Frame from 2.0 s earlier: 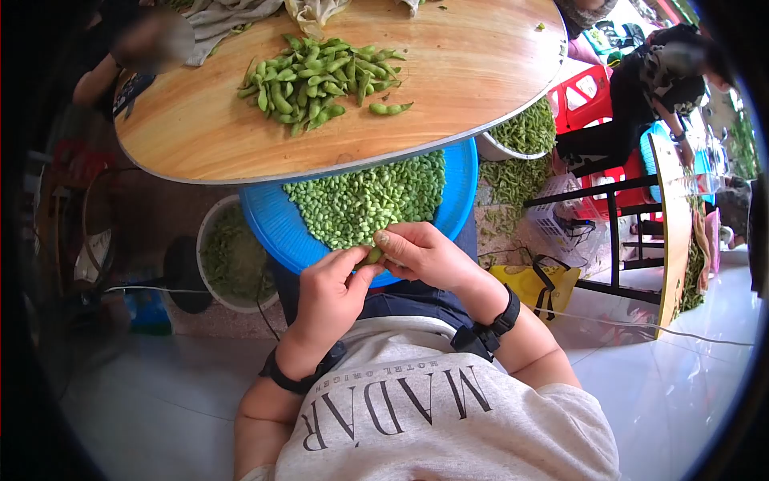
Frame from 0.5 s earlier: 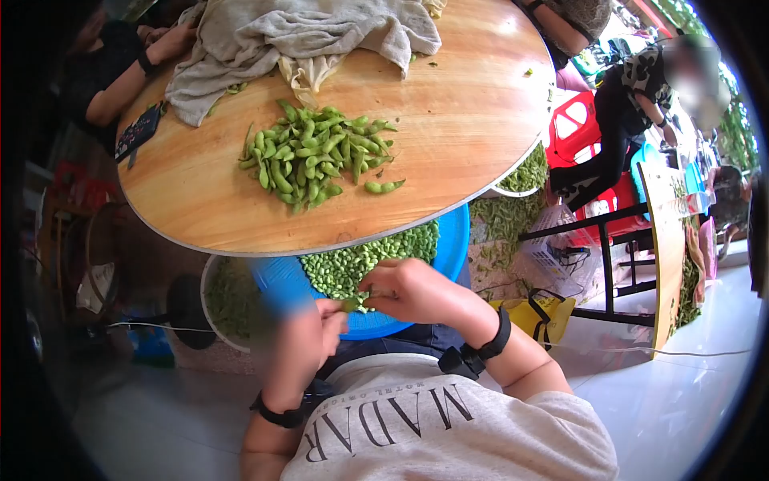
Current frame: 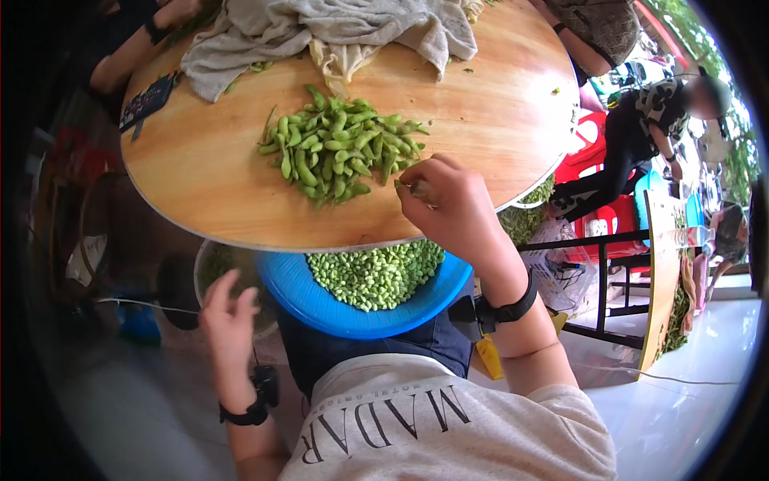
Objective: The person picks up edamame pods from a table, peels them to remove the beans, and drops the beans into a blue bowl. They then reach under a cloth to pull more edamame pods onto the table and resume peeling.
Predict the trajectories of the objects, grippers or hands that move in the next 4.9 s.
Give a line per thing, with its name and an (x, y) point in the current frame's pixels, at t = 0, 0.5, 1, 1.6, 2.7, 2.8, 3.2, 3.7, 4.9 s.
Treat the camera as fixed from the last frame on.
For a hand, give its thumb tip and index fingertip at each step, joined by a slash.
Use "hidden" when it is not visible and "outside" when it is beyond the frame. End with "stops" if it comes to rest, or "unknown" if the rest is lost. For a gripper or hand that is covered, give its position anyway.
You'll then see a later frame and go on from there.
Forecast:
green edamame pod: (402, 189) (379, 291) (376, 300) (370, 305) hidden hidden hidden hidden hidden
green edamame pod: hidden hidden hidden hidden (416, 163) (424, 156) (405, 235) (383, 265) (375, 303)
left hand: (249, 292)/(235, 267) (383, 308)/(378, 294) (382, 316)/(374, 309) (360, 300)/(371, 313) (280, 293)/(277, 280) (326, 280)/(329, 269) (398, 238)/(398, 228) (376, 276)/(379, 268) (370, 309)/(368, 309)
right hand: (404, 191)/(408, 182) (403, 273)/(392, 300) (383, 294)/(383, 312) (388, 307)/(388, 315) (424, 170)/(425, 159) (431, 164)/(431, 155) (415, 253)/(416, 238) (386, 271)/(390, 282) (380, 299)/(386, 317)

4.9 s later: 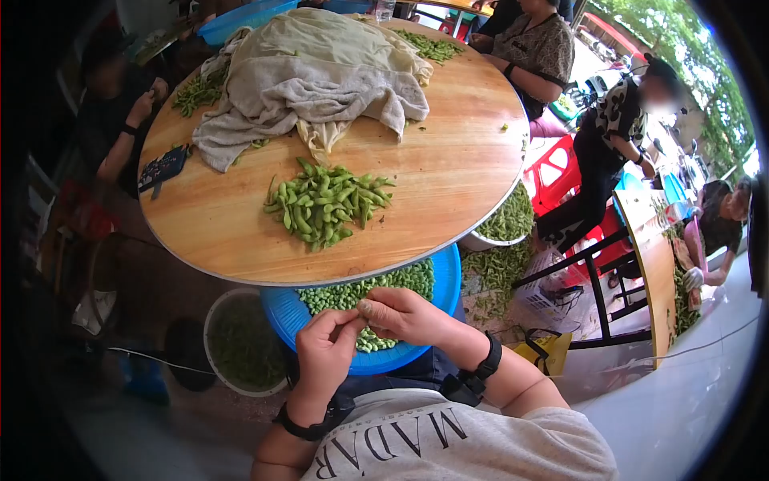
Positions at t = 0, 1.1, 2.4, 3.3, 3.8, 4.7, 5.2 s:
green edamame pod: (362, 313) (366, 331) (371, 289) (368, 307) (366, 307) (316, 322) hidden
left hand: (359, 321)/(357, 321) (358, 324)/(359, 326) (370, 303)/(365, 295) (369, 317)/(364, 310) (358, 308)/(363, 311) (314, 327)/(314, 326) (296, 299)/(300, 291)
right hand: (363, 304)/(372, 324) (366, 338)/(370, 321) (387, 268)/(380, 301) (370, 292)/(372, 314) (371, 297)/(378, 316) (382, 314)/(373, 300) (346, 213)/(348, 207)

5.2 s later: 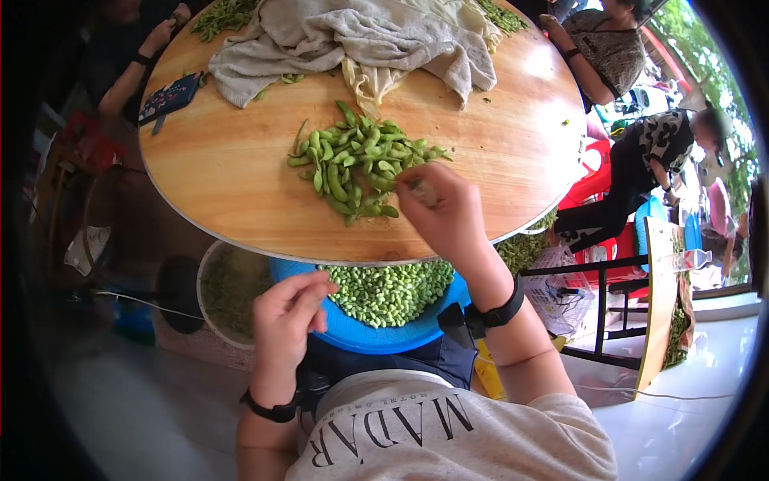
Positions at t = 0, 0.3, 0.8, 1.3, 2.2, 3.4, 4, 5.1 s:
green edamame pod: (387, 184) (396, 231) (409, 286) (404, 292) (397, 307) hidden hidden hidden
green edamame pod: hidden hidden hidden hidden hidden (344, 198) (389, 264) (406, 297)
left hand: (321, 286)/(326, 275) (396, 255)/(398, 234) (402, 301)/(396, 290) (397, 305)/(390, 301) (386, 308)/(388, 311) (229, 303)/(225, 288) (379, 280)/(381, 257) (388, 297)/(402, 299)
right hand: (401, 190)/(405, 183) (410, 252)/(406, 252) (441, 262)/(412, 286) (418, 279)/(414, 302) (402, 319)/(400, 304) (350, 206)/(362, 195) (421, 254)/(417, 260) (425, 290)/(415, 312)

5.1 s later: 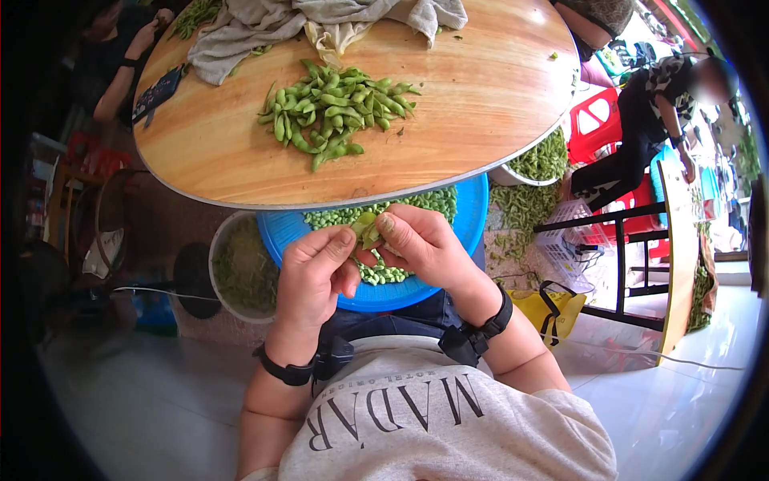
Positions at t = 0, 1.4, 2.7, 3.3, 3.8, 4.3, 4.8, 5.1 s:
green edamame pod: (365, 230) (372, 236) (417, 268) (380, 253) (372, 246) (369, 242) (370, 241) (372, 236)
left hand: (346, 230)/(364, 234) (371, 249)/(375, 246) (407, 277)/(408, 273) (368, 250)/(377, 249) (359, 246)/(370, 235) (358, 244)/(361, 234) (357, 242)/(361, 233) (365, 237)/(365, 232)
right hand: (383, 218)/(379, 246) (395, 244)/(394, 233) (415, 249)/(415, 258) (394, 249)/(387, 244) (392, 244)/(384, 235) (388, 243)/(380, 233) (385, 242)/(376, 235) (383, 236)/(376, 228)

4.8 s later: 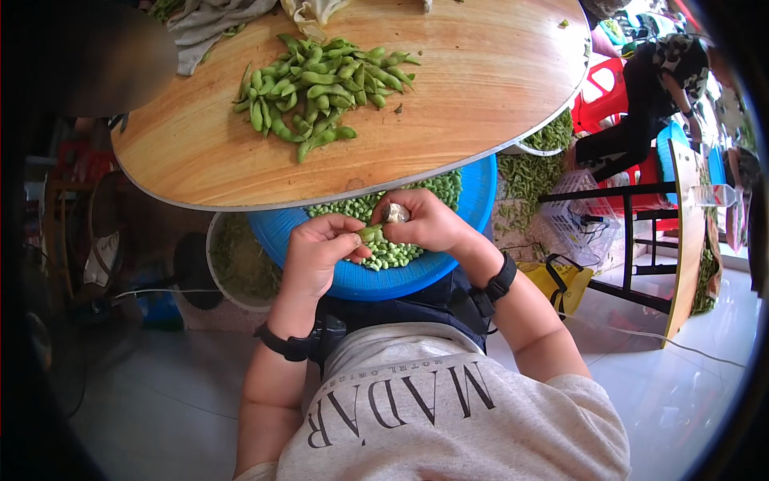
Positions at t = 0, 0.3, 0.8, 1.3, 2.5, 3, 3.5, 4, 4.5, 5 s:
green edamame pod: (370, 233) (371, 224) (370, 220) (373, 218) hidden hidden hidden hidden hidden hidden
green edamame pod: hidden hidden hidden hidden (338, 203) (349, 242) (354, 235) (357, 249) (373, 232) (391, 230)
left hand: (356, 235)/(359, 225) (364, 226)/(364, 220) (359, 223)/(361, 217) (375, 239)/(370, 219) (346, 226)/(335, 208) (355, 258)/(344, 250) (341, 244)/(348, 246) (351, 245)/(361, 255) (368, 239)/(367, 244) (387, 241)/(382, 239)
right hand: (386, 234)/(376, 225) (383, 224)/(376, 215) (380, 222)/(378, 219) (387, 215)/(386, 214) (476, 206)/(452, 224) (361, 233)/(365, 256) (362, 232)/(366, 247) (365, 256)/(370, 234) (387, 239)/(381, 223) (399, 224)/(390, 228)

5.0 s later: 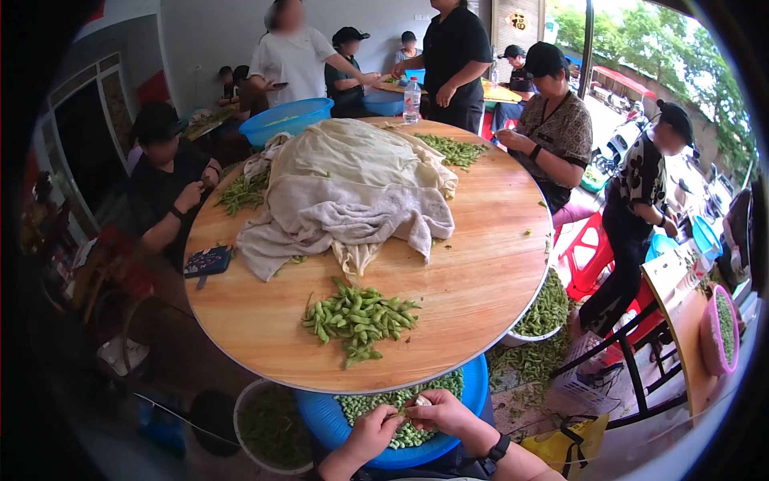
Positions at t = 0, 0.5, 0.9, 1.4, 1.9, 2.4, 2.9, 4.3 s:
green edamame pod: (402, 412) (398, 419) (396, 422) (392, 419) (388, 429) (384, 431) (379, 431) hidden
left hand: (400, 419)/(396, 417) (394, 421)/(397, 427) (391, 422)/(394, 427) (388, 422)/(390, 428) (388, 436)/(392, 434) (376, 432)/(377, 441) (371, 429)/(372, 429) (320, 325)/(318, 316)
right hand: (408, 408)/(403, 411) (404, 423)/(399, 422) (402, 422)/(397, 423) (395, 426)/(393, 422) (393, 433)/(399, 423) (401, 424)/(402, 418) (386, 440)/(383, 429) (458, 386)/(452, 383)

